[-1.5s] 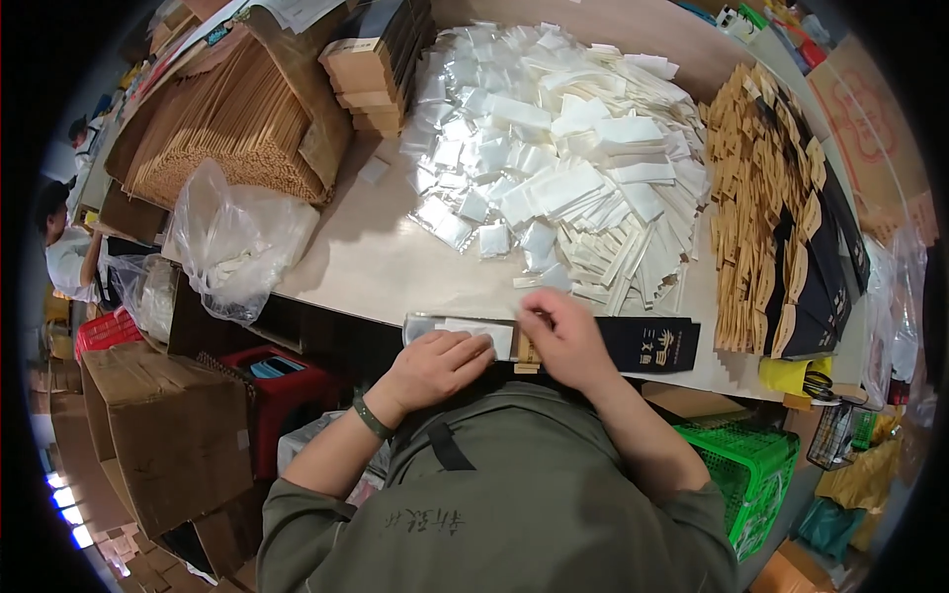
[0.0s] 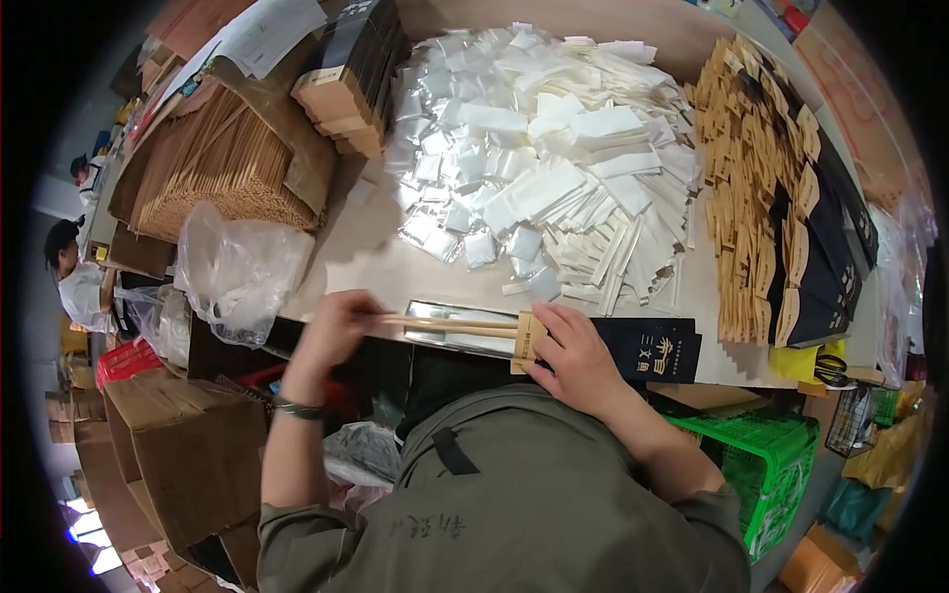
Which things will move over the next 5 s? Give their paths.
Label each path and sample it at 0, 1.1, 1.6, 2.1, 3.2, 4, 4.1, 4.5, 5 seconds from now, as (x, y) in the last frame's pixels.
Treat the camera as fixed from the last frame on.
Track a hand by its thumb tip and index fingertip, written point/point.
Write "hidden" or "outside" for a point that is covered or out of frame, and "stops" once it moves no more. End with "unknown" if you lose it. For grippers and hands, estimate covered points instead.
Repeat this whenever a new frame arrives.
metal scoop: (463, 328) (476, 260) (460, 337) (452, 362) (450, 365) (461, 333) (457, 352) (466, 353) (432, 323)
navy paper sleeve with tan flap: hidden (608, 349) (615, 346) (609, 346) (601, 348) (600, 331) (602, 331) (593, 335) (592, 343)
left hand: (390, 324)/(391, 320) (467, 332)/(441, 318) (434, 387)/(408, 346) (417, 409)/(401, 361) (408, 415)/(399, 374) (432, 393)/(417, 355) (422, 405)/(410, 362) (442, 384)/(457, 325) (437, 241)/(428, 220)
right hand: (532, 371)/(539, 347) (738, 175)/(745, 176) (524, 363)/(543, 359) (515, 366)/(528, 358) (510, 365)/(528, 361) (515, 368)/(532, 364) (516, 366)/(529, 362) (501, 351)/(510, 353) (605, 262)/(613, 232)

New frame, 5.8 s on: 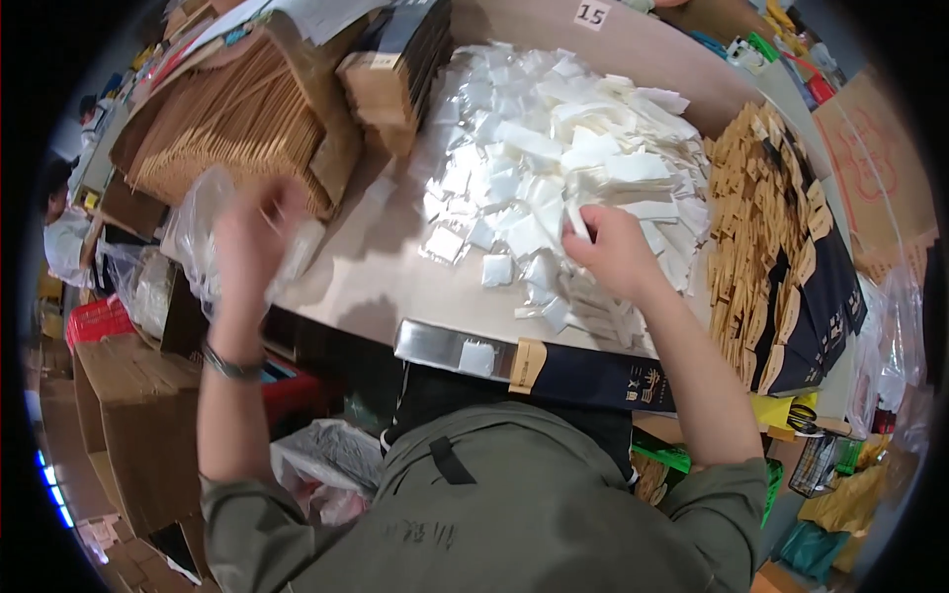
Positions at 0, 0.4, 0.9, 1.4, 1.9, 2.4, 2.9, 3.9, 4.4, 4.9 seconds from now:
metal scoop: (457, 350) (457, 350) (457, 350) (457, 350) (457, 350) (457, 350) (449, 249) (461, 380) (464, 396) (492, 367)
navy paper sleeve with tan flap: hidden hidden hidden hidden hidden hidden (586, 388) (610, 385) stops
pair of wooden chopsticks: hidden hidden (350, 303) (489, 358) (480, 361) hidden hidden hidden hidden hidden
white folded napkin: (577, 219) (460, 357) (469, 356) (487, 347) (480, 341) hidden hidden hidden hidden hidden
left hand: (298, 195)/(287, 186) (264, 110)/(267, 103) (322, 328)/(325, 325) (459, 352)/(462, 342) (436, 345)/(434, 333) (511, 377)/(506, 335) (418, 294)/(401, 310) (430, 419)/(408, 380) (421, 433)/(411, 386) (546, 346)/(552, 302)
right hand: (563, 246)/(568, 247) (481, 358)/(487, 350) (531, 390)/(536, 363) (520, 403)/(528, 374) (514, 396)/(517, 358) (523, 393)/(525, 351) (717, 274)/(723, 274) (526, 393)/(539, 390) (530, 391)/(535, 385) (605, 329)/(620, 328)

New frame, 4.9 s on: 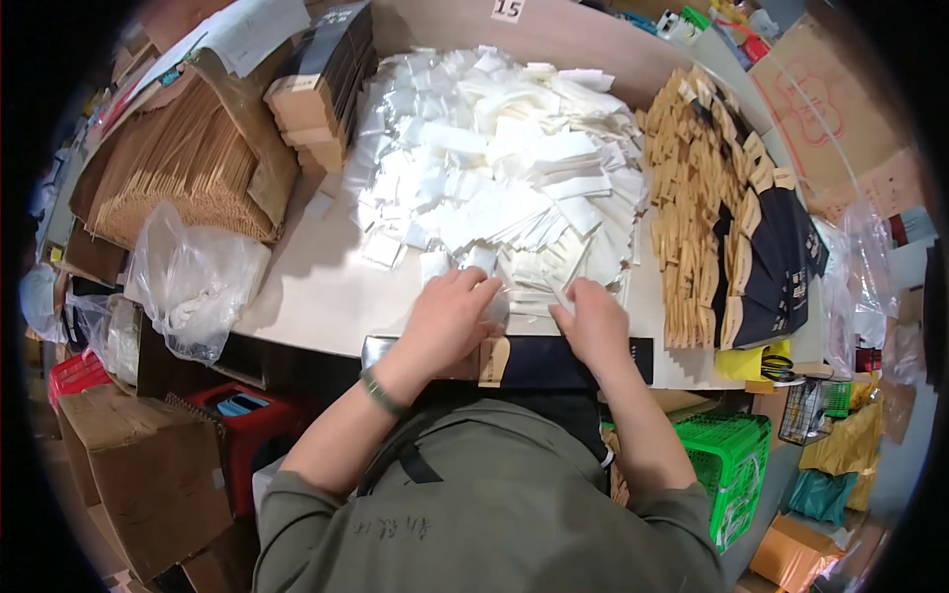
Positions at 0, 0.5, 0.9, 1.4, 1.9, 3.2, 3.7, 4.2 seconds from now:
pair of wooden chopsticks: hidden hidden hidden hidden hidden hidden (406, 363) (450, 340)
white folded napkin: hidden hidden hidden (501, 203) (427, 346) (433, 352) (445, 348) hidden
small clear-wrapped white packet: hidden (466, 272) (475, 270) (409, 352) hidden hidden hidden hidden
left hand: (493, 333)/(491, 290) (447, 278)/(450, 268) (485, 305)/(470, 293) (399, 347)/(390, 337) (203, 164)/(189, 159) (196, 145)/(189, 145) (326, 354)/(325, 354) (444, 351)/(445, 329)
right hand: (551, 309)/(566, 306) (525, 232)/(531, 230) (511, 212)/(513, 213) (513, 199)/(514, 199) (449, 356)/(461, 352) (455, 364)/(469, 358) (497, 389)/(507, 363) (484, 388)/(487, 355)

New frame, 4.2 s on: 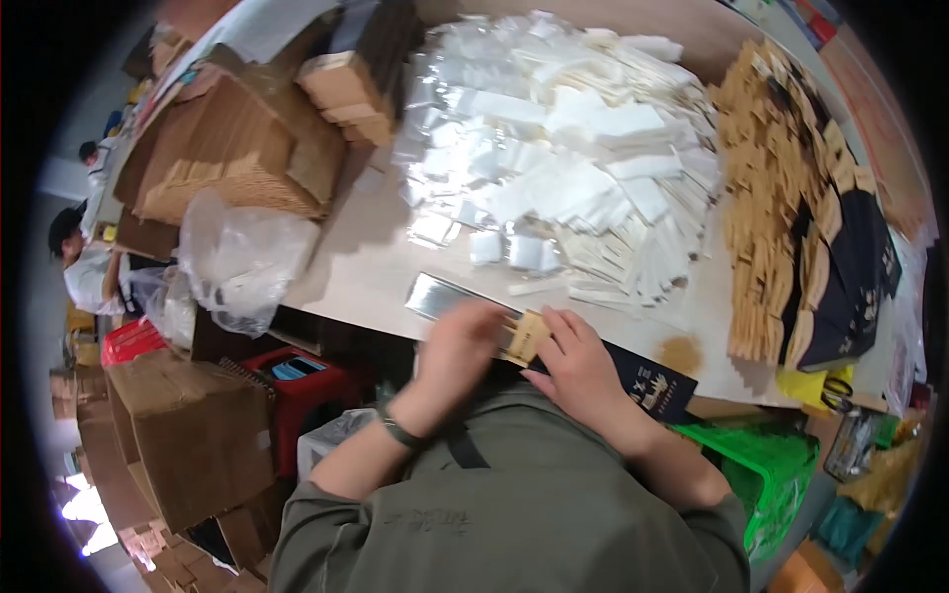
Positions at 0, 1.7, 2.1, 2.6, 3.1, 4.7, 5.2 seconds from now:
small stack of navy paper sleeves: hidden (774, 324) (875, 395) hidden (730, 506) hidden hidden
left hand: (500, 336)/(502, 314) (499, 326)/(502, 270) (658, 374)/(684, 329) (657, 298)/(671, 286) (642, 269)/(663, 260) unknown
right hand: (537, 379)/(543, 345) (783, 313)/(819, 290) (849, 393)/(879, 347) (848, 390)/(887, 371) (721, 506)/(730, 501) (631, 457)/(633, 461) (563, 464)/(563, 463)

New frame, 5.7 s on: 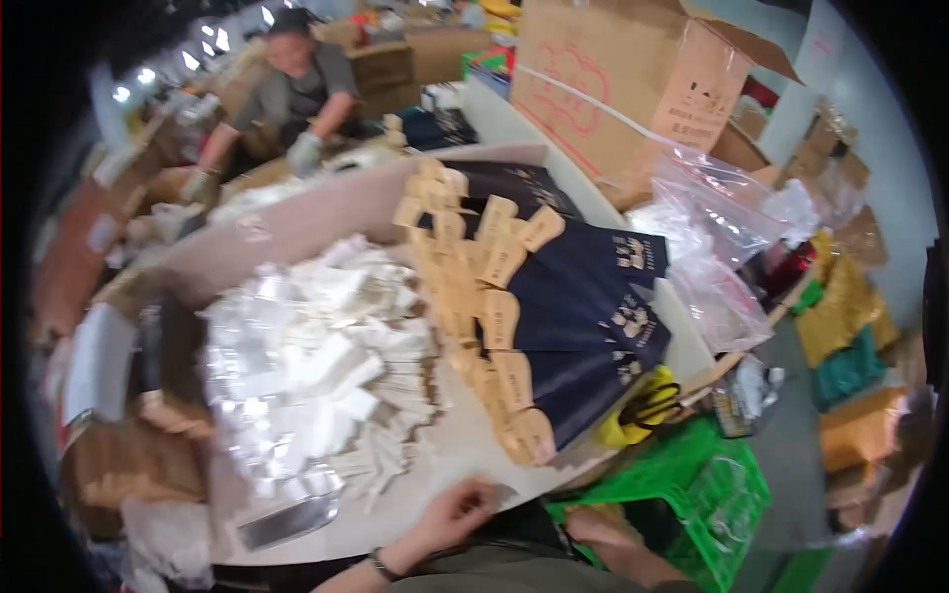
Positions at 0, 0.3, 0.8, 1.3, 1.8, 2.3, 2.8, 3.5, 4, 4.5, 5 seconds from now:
large bundle of navy paper sleeves: (534, 304) (534, 304) (508, 302) (505, 298) (503, 300) (496, 293) (498, 281) (492, 284) (494, 283) (478, 300) (476, 296)
left hand: (487, 509)/(490, 500) (511, 488)/(506, 471) (508, 427)/(506, 421) (470, 385)/(474, 381) (490, 439)/(480, 424) (502, 406)/(498, 406) (517, 430)/(530, 430) (530, 387)/(542, 394) (532, 410)/(548, 418) (545, 428)/(571, 436) (487, 412)/(516, 406)
right hand: (584, 548)/(591, 545) (563, 315)/(568, 297) (496, 293)/(510, 256) (527, 386)/(507, 294) (518, 386)/(498, 301) (517, 377)/(501, 289) (504, 355)/(500, 277) (498, 168)/(502, 172) (480, 192)/(480, 196) (474, 186)/(482, 181) (474, 187)/(486, 183)

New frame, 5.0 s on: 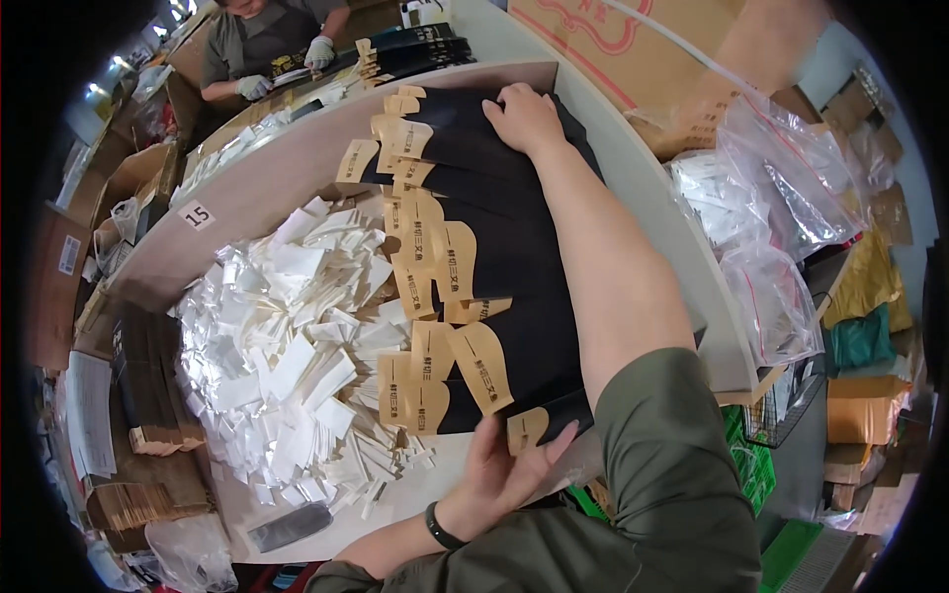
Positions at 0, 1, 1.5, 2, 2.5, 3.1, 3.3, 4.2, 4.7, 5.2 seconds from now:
large bundle of navy paper sleeves: (482, 267) (492, 252) (492, 253) (494, 262) (490, 253) (527, 248) (530, 261) (512, 400) (470, 573) outside
navy paper sleeve with tan flap: hidden hidden hidden hidden hidden hidden hidden hidden (439, 468) (450, 444)
left hand: (493, 425)/(528, 420) (530, 359)/(528, 344) (534, 349)/(533, 337) (549, 378)/(540, 365) (557, 399)/(576, 413) (563, 391)/(580, 409) (587, 402)/(596, 399) outside (309, 491)/(348, 483) (370, 572)/(418, 534)
right hand: (482, 106)/(498, 101) (496, 127)/(521, 122) (483, 147)/(531, 157) (493, 134)/(526, 157) (500, 146)/(526, 150) (524, 189)/(528, 208) (527, 190)/(529, 212) (419, 433)/(417, 447) (399, 495)/(380, 496) (461, 480)/(473, 457)

